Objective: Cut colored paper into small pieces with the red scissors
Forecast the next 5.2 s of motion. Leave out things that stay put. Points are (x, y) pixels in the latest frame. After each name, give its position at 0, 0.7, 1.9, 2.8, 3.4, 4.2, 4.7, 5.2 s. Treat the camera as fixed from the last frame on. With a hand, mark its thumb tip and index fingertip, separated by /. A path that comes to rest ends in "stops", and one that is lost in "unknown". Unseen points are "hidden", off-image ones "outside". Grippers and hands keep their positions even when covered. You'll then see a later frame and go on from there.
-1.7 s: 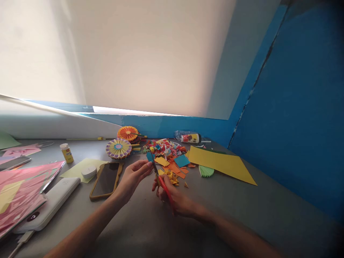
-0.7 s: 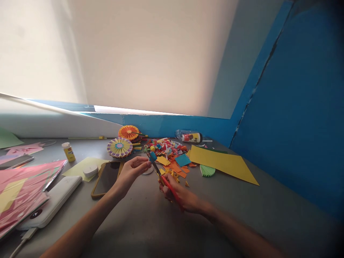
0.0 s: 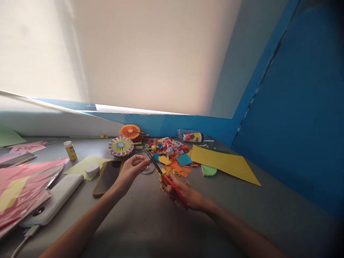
scissors with red and yellow handles: (167, 180) (168, 180) (168, 178) (168, 179) (167, 194) (176, 209) stops
small blue paper piece: (155, 158) (154, 161) hidden hidden (159, 170) (159, 170) (159, 170) (169, 146)
tiny blue paper cutout: hidden hidden (149, 159) (149, 160) (136, 179) hidden hidden (149, 180)
left hand: (149, 160)/(146, 159) (148, 160)/(140, 158) (148, 160)/(151, 161) (147, 161)/(149, 165) (140, 154)/(140, 156) (147, 191)/(148, 189) (150, 179)/(150, 180) (151, 181)/(152, 181)
right hand: (163, 188)/(168, 186) (166, 187)/(169, 186) (167, 187)/(169, 186) (165, 183)/(167, 185) (166, 197)/(176, 193) (172, 214)/(185, 209) (163, 172)/(155, 162) (170, 152)/(164, 146)

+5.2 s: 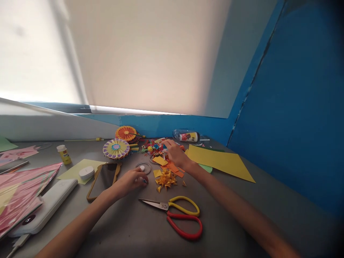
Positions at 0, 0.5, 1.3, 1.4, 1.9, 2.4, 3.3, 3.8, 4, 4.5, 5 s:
small yellow paper piece: (157, 173) (154, 169) (156, 176) (156, 176) (153, 173) (150, 173) (156, 173) (155, 173) (154, 174) (153, 173) (152, 170)
left hand: (147, 183)/(148, 182) (148, 175)/(148, 174) (156, 178)/(157, 179) (156, 179)/(159, 179) (153, 175)/(155, 177) (151, 171)/(155, 171) (157, 176)/(158, 176) (155, 175)/(155, 178) (155, 177)/(156, 181) (153, 175)/(153, 175) (152, 170)/(155, 173)
right hand: (165, 153)/(159, 146) (161, 170)/(153, 167) (155, 172)/(161, 178) (156, 173)/(160, 179) (156, 174)/(152, 175) (160, 178)/(149, 172) (157, 170)/(157, 176) (160, 172)/(156, 174) (161, 175)/(157, 177) (162, 179)/(154, 178) (163, 166)/(156, 168)

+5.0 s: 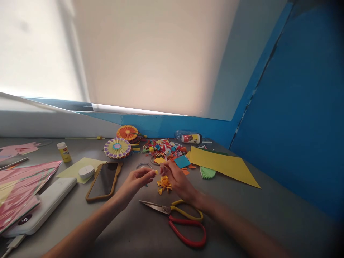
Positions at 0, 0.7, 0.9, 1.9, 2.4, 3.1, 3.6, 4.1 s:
scissors with red and yellow handles: (175, 214) (175, 214) (175, 214) (172, 213) (166, 168) (165, 179) (165, 181) hidden
small yellow paper piece: (156, 172) (160, 177) (159, 177) (145, 162) (147, 146) (152, 155) stops
left hand: (154, 172)/(157, 175) (161, 179)/(163, 186) (162, 179)/(164, 187) (147, 163)/(147, 168) (150, 147)/(149, 153) (154, 157)/(150, 166) stops
right hand: (166, 168)/(159, 170) (161, 171)/(162, 183) (159, 174)/(161, 183) (193, 224)/(186, 217) (160, 176)/(161, 171) (160, 192)/(157, 184) (160, 189)/(160, 184) unknown

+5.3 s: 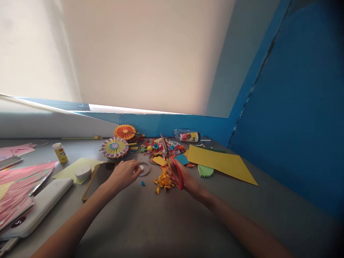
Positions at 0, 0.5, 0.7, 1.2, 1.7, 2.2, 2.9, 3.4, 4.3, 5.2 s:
scissors with red and yellow handles: (171, 163) (170, 162) (171, 162) (170, 165) (170, 167) (167, 168) (164, 179) stops
small yellow paper piece: hidden hidden hidden (160, 170) (159, 171) (151, 161) (152, 158) (151, 157) (149, 156) (146, 155)
left hand: (143, 167)/(136, 174) (157, 180)/(158, 182) (154, 171)/(155, 174) (158, 171)/(160, 170) (158, 171)/(158, 173) (153, 164)/(153, 165) (150, 160)/(149, 166) (151, 160)/(150, 167) (149, 158)/(149, 165) (144, 155)/(145, 162)
right hand: (169, 162)/(170, 169) (167, 162)/(168, 166) (168, 162)/(168, 165) (166, 165)/(168, 167) (164, 172)/(167, 166) (162, 173)/(161, 172) (160, 194)/(154, 180) (157, 186)/(159, 184) (160, 184)/(165, 182) (160, 185)/(165, 184)

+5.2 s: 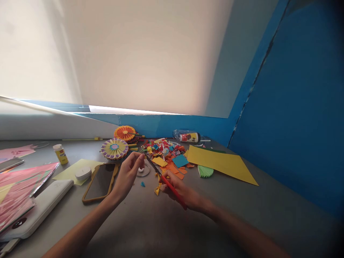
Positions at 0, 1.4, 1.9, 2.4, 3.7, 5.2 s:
scissors with red and yellow handles: (164, 180) (172, 150) (176, 155) (184, 146) hidden (161, 177)
left hand: (144, 156)/(144, 163) (157, 176)/(163, 178) (153, 171)/(153, 175) (154, 169)/(157, 170) (149, 159)/(146, 166) (144, 155)/(143, 161)
right hand: (159, 185)/(164, 185) (167, 149)/(173, 152) (172, 152)/(173, 156) (178, 145)/(181, 148) unknown

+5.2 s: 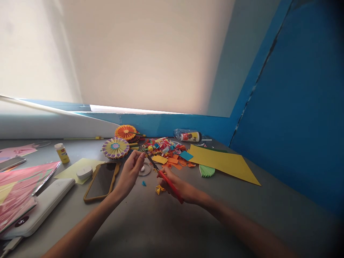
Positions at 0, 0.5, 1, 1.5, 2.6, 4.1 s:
scissors with red and yellow handles: (163, 176) (164, 169) (170, 162) (169, 163) (172, 159) (163, 178)
small yellow paper piece: (146, 154) (145, 155) hidden hidden (155, 165) (150, 157)
left hand: (145, 154)/(144, 161) (145, 157)/(142, 164) (145, 171)/(144, 175) (159, 184)/(162, 184) (155, 164)/(152, 160) (147, 158)/(147, 156)
right hand: (156, 182)/(164, 180) (159, 172)/(165, 176) (169, 157)/(170, 166) (167, 161)/(170, 167) (163, 166)/(168, 161) (158, 191)/(153, 180)

